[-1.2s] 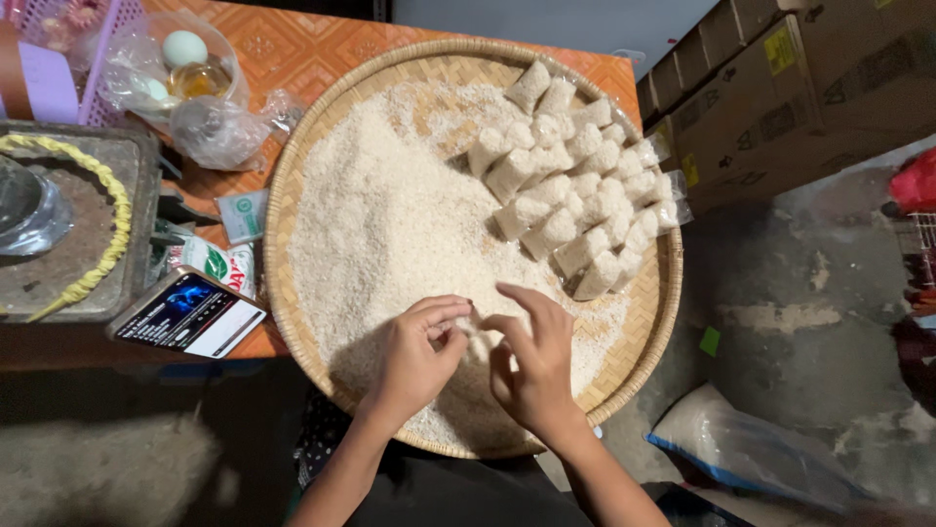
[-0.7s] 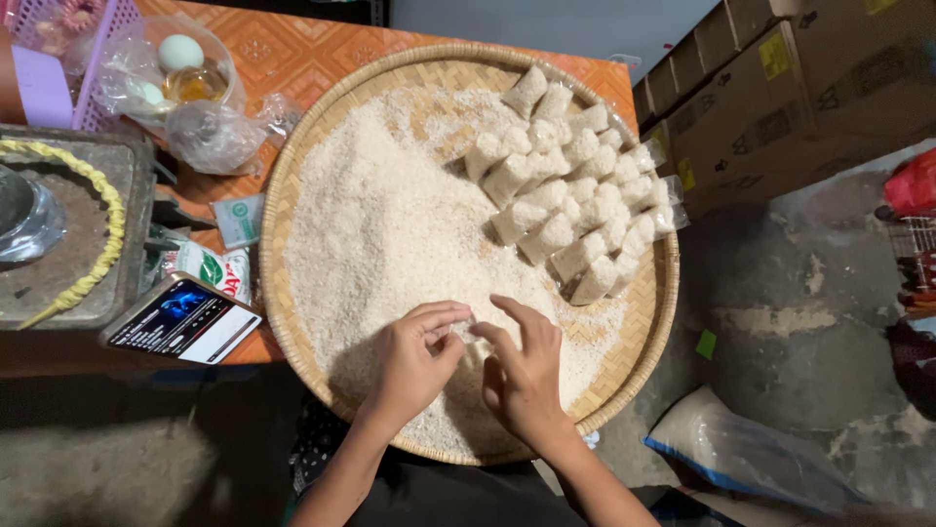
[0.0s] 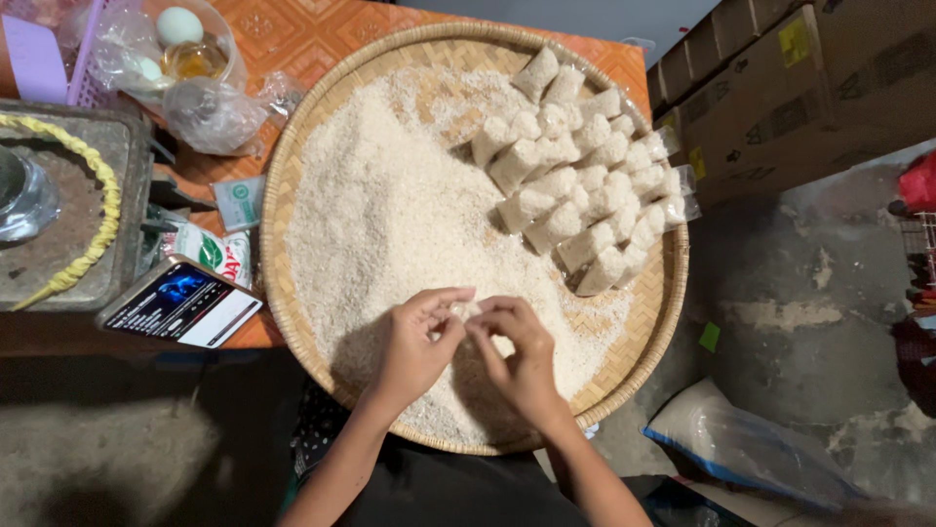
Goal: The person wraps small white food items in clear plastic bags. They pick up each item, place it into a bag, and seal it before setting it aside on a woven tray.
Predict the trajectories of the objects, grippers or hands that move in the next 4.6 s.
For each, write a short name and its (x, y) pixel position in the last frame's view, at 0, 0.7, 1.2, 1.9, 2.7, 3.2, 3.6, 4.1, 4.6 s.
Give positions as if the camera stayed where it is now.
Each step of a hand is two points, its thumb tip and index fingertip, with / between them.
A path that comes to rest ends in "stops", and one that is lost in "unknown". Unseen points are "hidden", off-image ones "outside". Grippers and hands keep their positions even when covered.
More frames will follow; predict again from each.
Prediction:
small clear plastic bag of rice: (469, 318) (505, 310) (500, 296) (496, 301) (495, 301) (459, 292) (467, 296) (471, 295) (474, 296)
left hand: (460, 315)/(468, 287) (490, 341)/(494, 300) (458, 290)/(493, 292) (456, 283)/(492, 285) (514, 326)/(506, 260) (495, 301)/(475, 290) (496, 307)/(481, 294) (504, 306)/(486, 293) (507, 308)/(488, 290)
right hand: (473, 327)/(470, 317) (545, 309)/(545, 300) (527, 316)/(526, 305) (514, 317)/(513, 309) (516, 310)/(513, 305) (478, 351)/(482, 342) (549, 249)/(557, 291) (545, 192)/(539, 238) (539, 189)/(538, 243)

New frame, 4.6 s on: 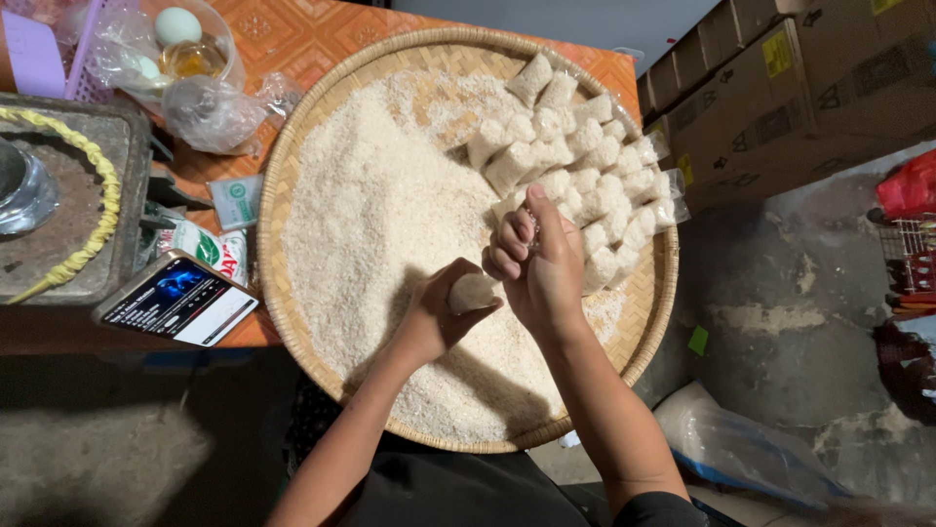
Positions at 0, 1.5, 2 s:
small clear plastic bag of rice: (471, 293) (502, 299) (576, 272)
left hand: (504, 305)/(485, 287) (499, 329)/(494, 301) (483, 301)/(486, 291)
right hand: (538, 186)/(536, 239) (528, 309)/(525, 302) (588, 273)/(593, 271)

